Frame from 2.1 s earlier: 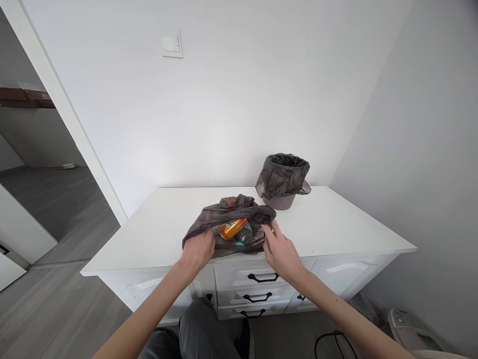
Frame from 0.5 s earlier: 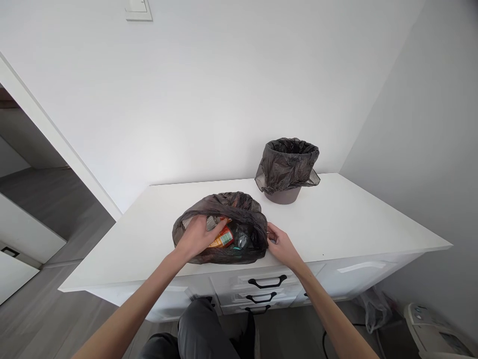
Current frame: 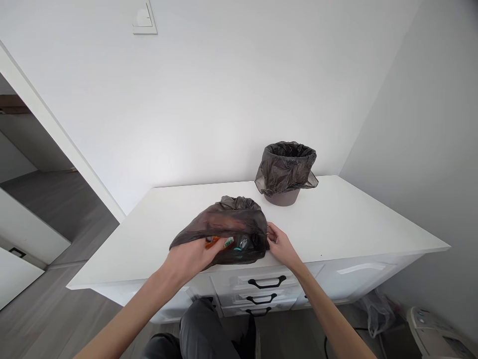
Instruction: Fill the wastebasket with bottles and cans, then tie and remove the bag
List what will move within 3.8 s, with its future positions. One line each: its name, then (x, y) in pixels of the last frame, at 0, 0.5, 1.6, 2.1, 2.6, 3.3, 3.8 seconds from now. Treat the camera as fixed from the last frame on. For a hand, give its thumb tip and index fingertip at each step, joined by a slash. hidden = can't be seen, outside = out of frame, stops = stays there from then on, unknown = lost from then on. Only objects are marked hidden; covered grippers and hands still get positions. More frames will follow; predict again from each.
loose dark plastic bag: (226, 228) (221, 239) (223, 240) (225, 236) (225, 238) (225, 243) (226, 244)
orange soda can: (217, 242) (114, 226) (156, 214) stops
orange soda can: hidden hidden hidden (211, 258) (213, 260) (137, 236) (146, 230)
left hand: (221, 237)/(213, 246) (95, 223)/(100, 219) (148, 208)/(138, 209) (201, 258)/(207, 259) (214, 279)/(206, 278) (143, 228)/(128, 237) (139, 235)/(116, 232)

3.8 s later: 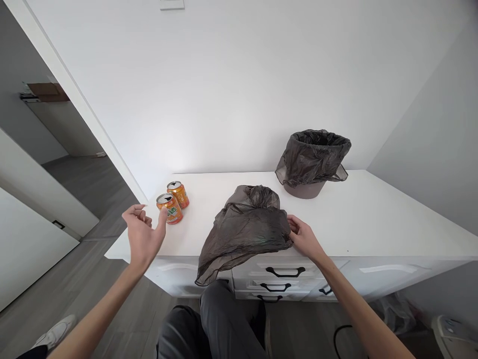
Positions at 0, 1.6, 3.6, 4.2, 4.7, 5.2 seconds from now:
loose dark plastic bag: (246, 228) (245, 232) (243, 223) (245, 229) (241, 246) (239, 247)
clear plastic bottle with teal cap: hidden (95, 294) (151, 216) stops
clear plastic bottle with teal cap: hidden hidden hidden (235, 274) (171, 191) (187, 196)
left hand: (168, 211)/(147, 207) (35, 277)/(57, 255) unknown

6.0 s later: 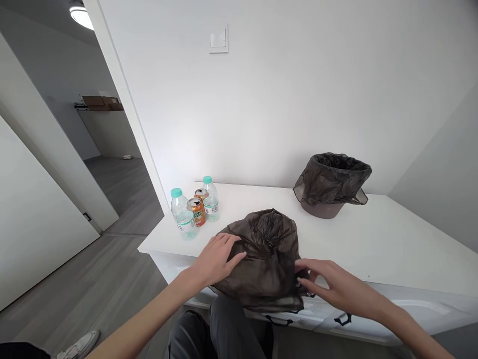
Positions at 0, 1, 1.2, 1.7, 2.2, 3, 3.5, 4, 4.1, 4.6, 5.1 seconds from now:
loose dark plastic bag: (259, 257) (250, 258) (260, 253) (266, 248) (282, 247) (291, 237) (297, 234) (287, 233) (281, 243) (275, 243) (284, 238)
left hand: (243, 254)/(241, 242) (239, 237)/(241, 224) (246, 244)/(252, 230) (253, 273)/(263, 251) (245, 275)/(271, 258) (283, 246)/(298, 235) (281, 231)/(283, 218) unknown
right hand: (300, 278)/(290, 266) (266, 247)/(265, 230) (275, 246)/(278, 230) (302, 247)/(297, 231) (320, 249)/(318, 234) (325, 248)/(327, 256) (340, 251)/(343, 251) (294, 224)/(290, 218) (277, 220)/(276, 219) (280, 231)/(288, 215) (297, 235)/(296, 230)

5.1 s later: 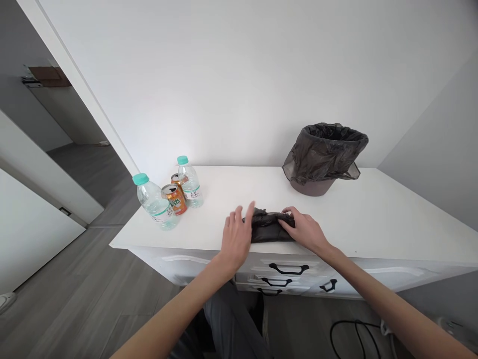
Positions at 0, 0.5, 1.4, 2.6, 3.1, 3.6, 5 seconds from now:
loose dark plastic bag: (267, 226) (261, 222) (315, 222) (365, 219) stops
mauve plastic wastebasket: (320, 169) (320, 169) (320, 169) (314, 168) (295, 180) (277, 182) (277, 182)
dark plastic bin liner: (324, 153) (324, 153) (324, 153) (318, 154) (297, 166) (279, 168) (279, 168)
left hand: (248, 225)/(252, 205) (257, 230)/(259, 212) (227, 220)/(226, 212) (225, 219)/(224, 214) (223, 219)/(223, 216) (225, 219)/(226, 216) (187, 214)/(188, 203)
right hand: (283, 219)/(283, 213) (270, 225)/(266, 211) (341, 217)/(344, 213) (330, 151)/(335, 134) (307, 164)/(316, 156) (314, 193)/(324, 178) (298, 219)/(297, 227)

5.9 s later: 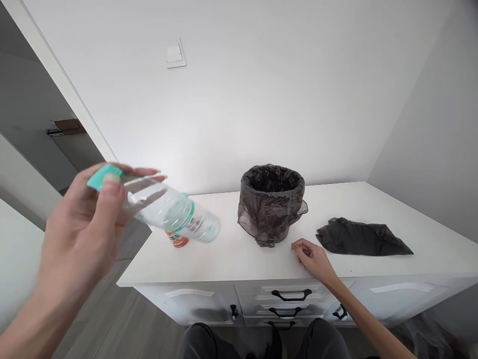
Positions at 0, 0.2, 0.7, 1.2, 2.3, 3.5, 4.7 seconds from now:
orange soda can: (178, 238) (178, 238) (178, 238) (178, 238) (178, 238) (180, 233) (265, 177)
clear plastic bottle with teal cap: (164, 208) (231, 147) (261, 179) (256, 184) hidden hidden hidden
clear plastic bottle with teal cap: (192, 215) (192, 215) (192, 215) (192, 215) (189, 169) hidden hidden
left hand: (122, 182)/(143, 177) (210, 114)/(213, 107) (268, 174)/(264, 170) (262, 171)/(256, 167) (184, 164)/(177, 151) (187, 220)/(180, 210) (269, 177)/(252, 158)

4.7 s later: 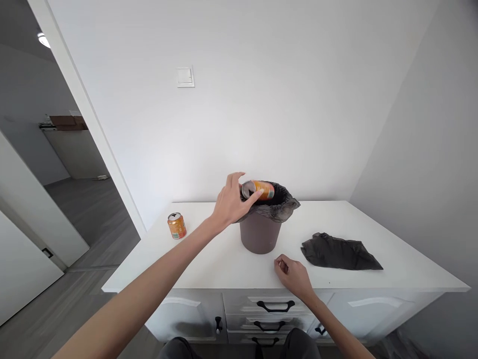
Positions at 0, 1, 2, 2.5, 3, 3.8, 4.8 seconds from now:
orange soda can: (177, 225) (175, 239) (258, 206) (234, 223) (234, 223) hidden hidden
orange soda can: (258, 191) (256, 202) (256, 202) (256, 202) hidden hidden hidden
mauve plastic wastebasket: (261, 223) (261, 223) (261, 223) (234, 251) stops
dark plastic bin liner: (269, 203) (269, 203) (269, 203) (235, 231) (235, 213) (236, 216) (236, 204)
left hand: (260, 193)/(247, 175) (181, 232)/(174, 223) (248, 222)/(246, 218) (198, 217)/(198, 221) (184, 200)/(175, 188) (206, 212)/(211, 203) (238, 174)/(232, 182)
right hand: (277, 263)/(277, 269) (274, 263)/(275, 270) (290, 197)/(280, 212) (263, 203)/(268, 200) (283, 185)/(292, 182) (263, 222)/(257, 216) (227, 172)/(235, 184)

